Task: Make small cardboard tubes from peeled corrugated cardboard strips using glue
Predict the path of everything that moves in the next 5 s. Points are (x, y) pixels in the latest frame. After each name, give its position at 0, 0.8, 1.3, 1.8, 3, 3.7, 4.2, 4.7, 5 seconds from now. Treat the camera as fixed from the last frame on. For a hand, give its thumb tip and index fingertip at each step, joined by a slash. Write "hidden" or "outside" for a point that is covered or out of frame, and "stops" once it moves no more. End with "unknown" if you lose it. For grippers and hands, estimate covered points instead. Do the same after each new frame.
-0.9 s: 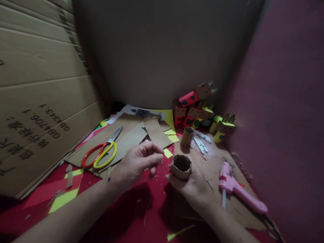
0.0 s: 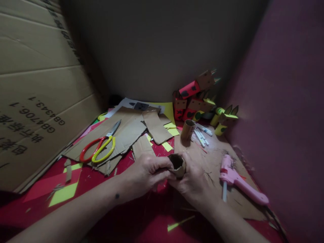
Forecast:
rolled cardboard tube: (177, 166) (173, 162) (175, 166) (170, 157) (178, 168) (178, 146) (193, 142) (194, 140) (191, 140)
left hand: (174, 173)/(175, 180) (183, 176)/(177, 185) (169, 157)/(172, 151) (161, 153)/(161, 153) (183, 170)/(179, 192) (168, 143)/(172, 144) (193, 132)/(191, 133) (197, 130)/(195, 129) (192, 130)/(190, 129)
right hand: (169, 174)/(173, 165) (180, 164)/(175, 159) (171, 170)/(171, 159) (168, 170)/(174, 152) (186, 156)/(183, 152) (224, 142)/(222, 137) (234, 141)/(231, 138) (238, 140)/(235, 138) (236, 141)/(233, 139)

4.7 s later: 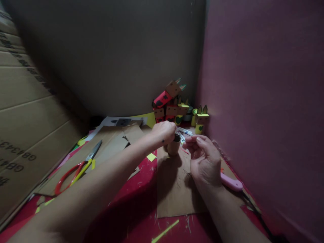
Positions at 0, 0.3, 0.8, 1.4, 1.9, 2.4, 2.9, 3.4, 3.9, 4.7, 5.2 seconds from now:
peeled corrugated cardboard strip: (135, 134) (135, 134) (135, 134) (135, 134) (135, 134) (135, 134) (135, 134) (135, 134) (133, 123) (130, 188) (138, 188)
left hand: (173, 135)/(173, 135) (169, 136)/(169, 136) (161, 130)/(161, 135) (150, 165)/(146, 171) (141, 171)/(144, 188) (140, 173)/(140, 189) (139, 178)/(140, 177) (120, 140)/(114, 154) (119, 121)/(119, 122) (112, 186)/(121, 184) (119, 207)/(132, 198)
right hand: (199, 139)/(196, 137) (197, 139)/(195, 139) (195, 140)/(193, 139) (141, 171)/(142, 171) (135, 174)/(136, 181) (138, 175)/(138, 183) (135, 179)/(143, 185) (135, 181)/(137, 191) (138, 177)/(142, 189) (145, 168)/(143, 160) (146, 169)/(145, 162)

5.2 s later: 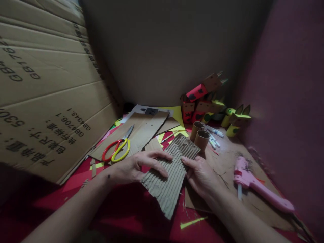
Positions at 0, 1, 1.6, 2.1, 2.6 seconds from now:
peeled corrugated cardboard strip: (171, 172) (172, 162) (180, 155) (182, 153) (175, 200)
left hand: (158, 183)/(169, 179) (153, 193)/(165, 152) (161, 165)/(160, 163) (158, 165)/(162, 153) (150, 176)/(162, 149)
right hand: (180, 156)/(179, 151) (176, 163)/(174, 160) (174, 162)/(172, 162) unknown

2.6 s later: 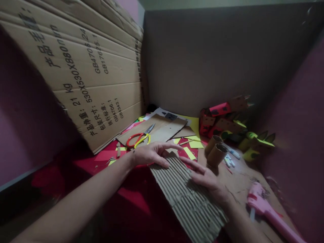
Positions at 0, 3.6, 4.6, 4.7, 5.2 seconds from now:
peeled corrugated cardboard strip: (186, 196) (238, 173) (232, 176) (229, 177) (220, 177)
scissors with red and yellow handles: (141, 138) hidden (172, 182) (171, 182) (164, 184)
right hand: (191, 172)/(181, 160) (207, 155)/(200, 150) (203, 161)/(199, 164) (200, 162)/(196, 164) (191, 166)/(185, 168)

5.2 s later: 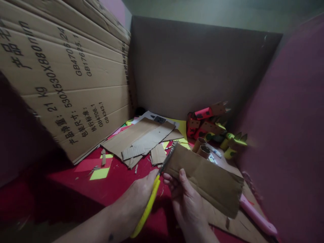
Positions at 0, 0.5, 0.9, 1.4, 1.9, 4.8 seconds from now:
peeled corrugated cardboard strip: (205, 178) (200, 184) (193, 183) (189, 180) (194, 184) (197, 177)
scissors with red and yellow handles: (154, 190) (128, 187) (145, 169) (145, 173) (144, 172) (154, 203)
left hand: (157, 181)/(161, 181) (140, 181)/(139, 183) (163, 178)/(155, 165) (163, 178)/(157, 156) (162, 175)/(158, 160) (152, 208)/(157, 204)
right hand: (179, 170)/(174, 172) (174, 178)/(171, 179) (172, 182)/(168, 174) (182, 175)/(178, 168) (181, 181)/(182, 175) (192, 174)/(193, 167)

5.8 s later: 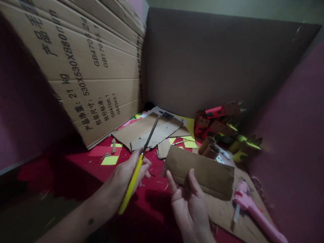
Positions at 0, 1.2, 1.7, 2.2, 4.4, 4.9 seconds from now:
peeled corrugated cardboard strip: (199, 173) (182, 164) (179, 163) (182, 160) (176, 165) (178, 158)
scissors with red and yellow handles: hidden hidden hidden (161, 165) hidden (136, 136)
right hand: (191, 169)/(193, 162) (207, 154)/(202, 147) (203, 151)/(200, 145) (201, 152)/(195, 144) (201, 151)/(200, 144) (197, 147)/(196, 142)

